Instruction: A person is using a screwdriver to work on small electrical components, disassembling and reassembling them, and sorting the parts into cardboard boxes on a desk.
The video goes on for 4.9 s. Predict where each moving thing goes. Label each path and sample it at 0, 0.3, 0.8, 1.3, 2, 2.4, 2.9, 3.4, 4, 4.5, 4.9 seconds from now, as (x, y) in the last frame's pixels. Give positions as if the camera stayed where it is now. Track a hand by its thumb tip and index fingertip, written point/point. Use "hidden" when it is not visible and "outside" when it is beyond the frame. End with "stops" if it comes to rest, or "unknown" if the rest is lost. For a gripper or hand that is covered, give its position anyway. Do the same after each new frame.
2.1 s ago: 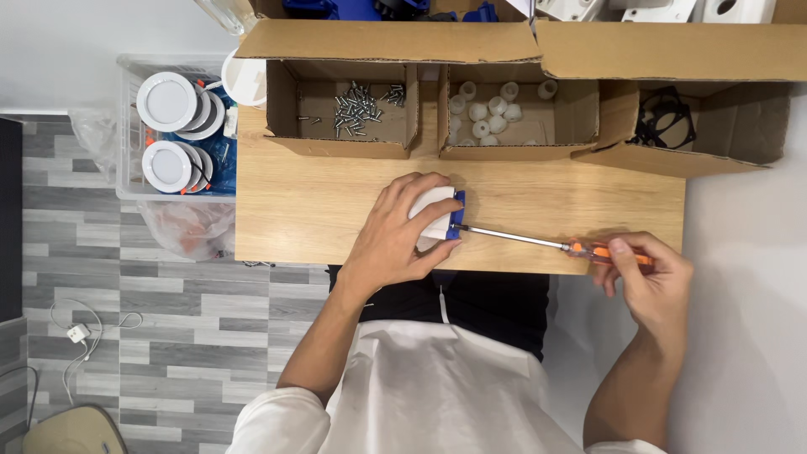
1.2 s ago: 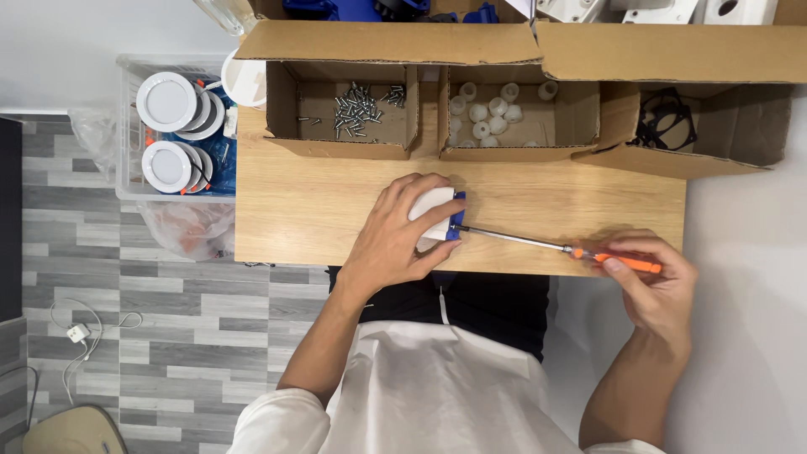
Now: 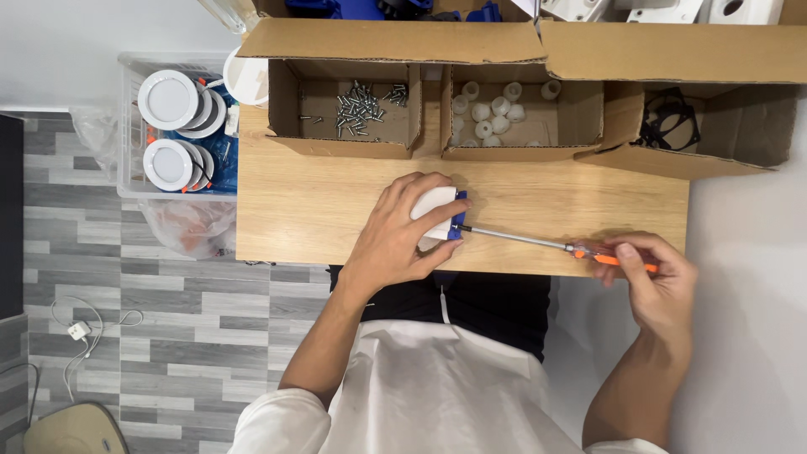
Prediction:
orange-handled screwdriver: (562, 246) (564, 243) (564, 250) (563, 249) (566, 248) (569, 247) (567, 253) (573, 257) (569, 262) (567, 251) (571, 244)
small silver screw: (456, 227) (456, 226) (456, 225) (455, 226) (456, 225) (457, 224) (456, 233) (406, 200) (358, 116) hidden hidden
left hand: (463, 243)/(468, 212) (462, 243)/(467, 212) (462, 242)/(467, 211) (462, 243)/(466, 210) (460, 243)/(466, 210) (462, 245)/(465, 210) (452, 237)/(457, 233) (404, 212)/(408, 208) (358, 122)/(354, 131) (464, 252)/(450, 180) (467, 248)/(455, 203)
right hand: (624, 251)/(612, 254) (614, 266)/(626, 253) (621, 268)/(617, 258) (626, 255)/(607, 257) (608, 273)/(623, 257) (614, 281)/(631, 266) (613, 283)/(628, 267) (624, 288)/(638, 273) (617, 293)/(631, 279) (633, 273)/(629, 264) (642, 270)/(634, 266)

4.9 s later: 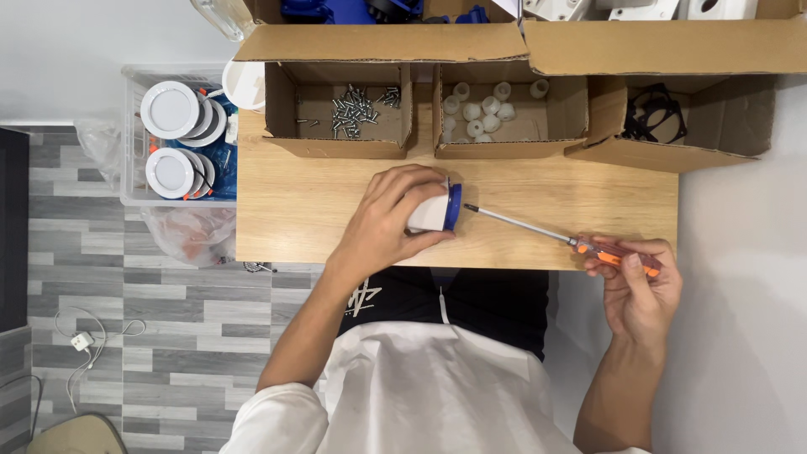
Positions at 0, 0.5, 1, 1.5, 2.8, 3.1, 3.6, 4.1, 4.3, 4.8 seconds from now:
orange-handled screwdriver: (564, 238) (564, 249) (559, 255) (555, 254) (558, 251) (555, 249) (561, 245) (558, 249) stops
left hand: (460, 241)/(447, 197) (462, 240)/(439, 227) (459, 243)/(452, 226) (456, 241)/(453, 231) (450, 239)/(451, 232) (450, 240)/(452, 231) (443, 242)/(452, 231) stops
right hand: (633, 261)/(626, 258) (637, 270)/(631, 262) (626, 274)/(624, 265) (619, 262)/(601, 265) (598, 276)/(608, 262) (615, 254)/(601, 249) (602, 272)/(624, 257) (609, 262)/(612, 250) (605, 267)/(622, 250) (606, 255)/(603, 251)

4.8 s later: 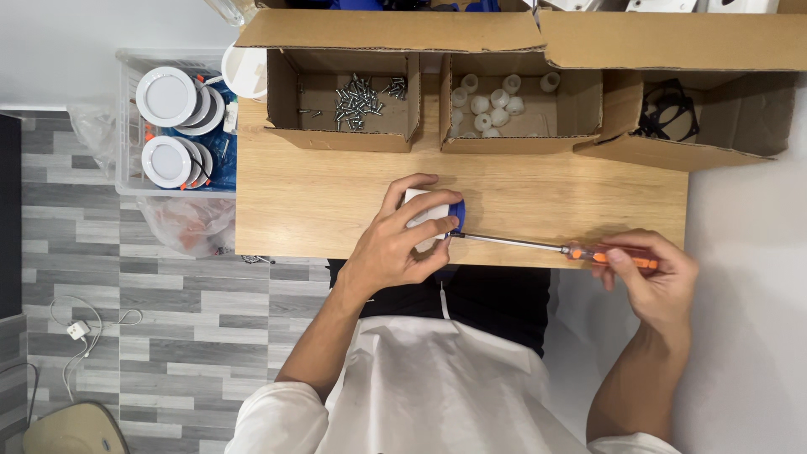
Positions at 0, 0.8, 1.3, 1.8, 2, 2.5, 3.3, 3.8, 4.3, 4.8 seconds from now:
orange-handled screwdriver: (562, 248) (558, 250) (561, 246) (564, 247) (566, 246) (563, 246) (566, 243) (566, 245) (575, 252) (589, 267)
small silver screw: (450, 233) (449, 234) (448, 235) (448, 234) (449, 233) (450, 232) (450, 233) (451, 233) (451, 233) (462, 244)
left hand: (448, 239)/(457, 233) (445, 241)/(455, 233) (445, 240)/(455, 232) (444, 239)/(455, 230) (445, 240)/(456, 231) (444, 239)/(455, 232) (448, 239)/(454, 235) (448, 237)/(454, 234) (452, 235)/(454, 234) (466, 248)/(460, 251)
right hand: (614, 255)/(612, 251) (606, 260)/(605, 253) (598, 274)/(615, 253) (621, 261)/(638, 252) (619, 269)/(645, 254) (614, 260)/(620, 250) (622, 256)/(632, 248) (625, 253)/(626, 246) (627, 284)/(644, 291) (641, 298)/(665, 311)

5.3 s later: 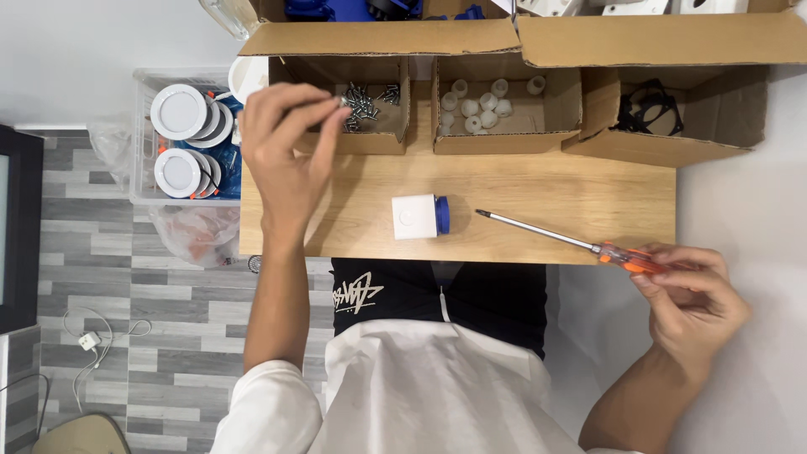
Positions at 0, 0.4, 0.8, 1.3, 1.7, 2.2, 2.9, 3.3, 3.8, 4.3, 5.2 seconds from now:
orange-handled screwdriver: (586, 246) (599, 239) (584, 240) (577, 225) (571, 229) (565, 233) (566, 237) (558, 234) (559, 227) (557, 235) (561, 236)
white socket housing: (414, 217) (414, 217) (420, 214) (439, 194) (437, 195) (435, 198) (427, 205) (427, 211) (431, 200) (427, 193) (425, 194)
blue and black socket insert: (443, 214) (443, 214) (446, 212) (465, 189) (463, 192) (461, 194) (453, 203) (454, 210) (459, 202) (453, 195) (453, 196)
left hand: (348, 111)/(340, 110) (377, 153)/(367, 157) (456, 246)/(438, 199) (470, 226)/(462, 190) (467, 222)/(462, 206) (462, 220)/(462, 207) (455, 230)/(458, 211) (454, 234)/(458, 219) (451, 226)/(459, 215) (451, 220)/(455, 210) (446, 219)/(454, 212)
right hand: (637, 279)/(659, 289) (653, 277)/(671, 280) (647, 277)/(664, 270) (649, 243)/(655, 232) (642, 242)/(648, 234) (633, 246)/(638, 239) (634, 250)/(631, 253) (626, 228)/(595, 256) (605, 253)/(618, 241) (612, 245)/(611, 237) (602, 262)/(620, 247)

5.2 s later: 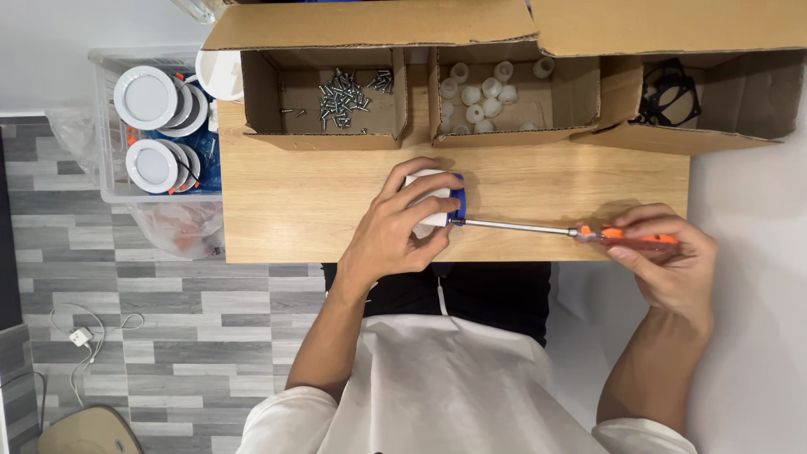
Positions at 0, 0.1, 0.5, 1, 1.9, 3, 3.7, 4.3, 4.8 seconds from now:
left hand: (450, 224)/(459, 217) (449, 225)/(458, 218) (444, 228)/(459, 218) (445, 229)/(458, 217) (446, 229)/(455, 217) (449, 228)/(456, 216) (450, 227)/(456, 217) (456, 225)/(457, 217) (463, 234)/(464, 227)
right hand: (613, 258)/(633, 243) (610, 262)/(633, 243) (617, 248)/(624, 234) (631, 249)/(617, 232) (625, 242)/(621, 241) (608, 263)/(635, 241) (623, 249)/(625, 230) (623, 261)/(642, 255) (621, 261)/(640, 258)

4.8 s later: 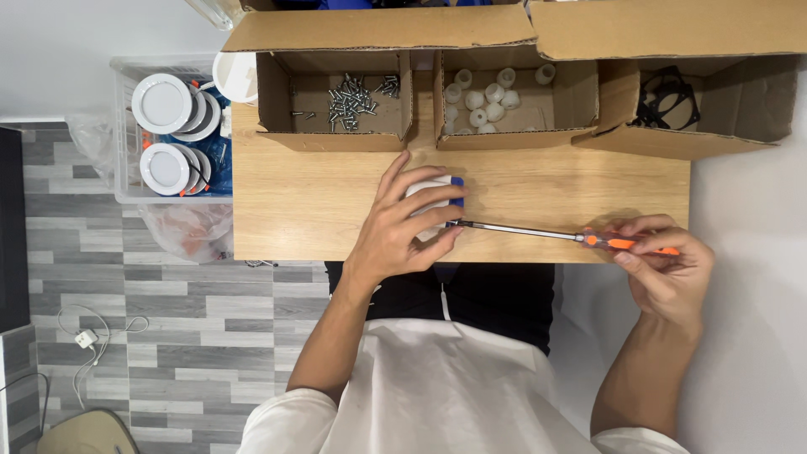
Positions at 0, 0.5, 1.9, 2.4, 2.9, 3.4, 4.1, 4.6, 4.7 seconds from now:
orange-handled screwdriver: (571, 236) (585, 214) (531, 188) stops
white socket housing: (427, 204) (432, 233) (433, 231) (429, 217) (377, 195) (362, 191) stops
blue and black socket insert: (456, 194) (443, 207) (438, 205) (455, 211) (447, 214) (475, 221) (467, 215) (459, 217) (459, 215)
left hand: (465, 232)/(465, 225) (445, 225)/(437, 208) (460, 259)/(428, 189) (430, 251)/(453, 196) (382, 229)/(402, 180) (424, 258)/(423, 229) (451, 204)/(483, 191) stops
right hand: (621, 263)/(639, 260) (638, 243)/(654, 233) (569, 210)/(580, 201) (443, 243)/(449, 180) (444, 250)/(452, 192) (481, 263)/(502, 196) (473, 246)/(484, 199) (475, 219)/(474, 219) (478, 219)/(473, 221)

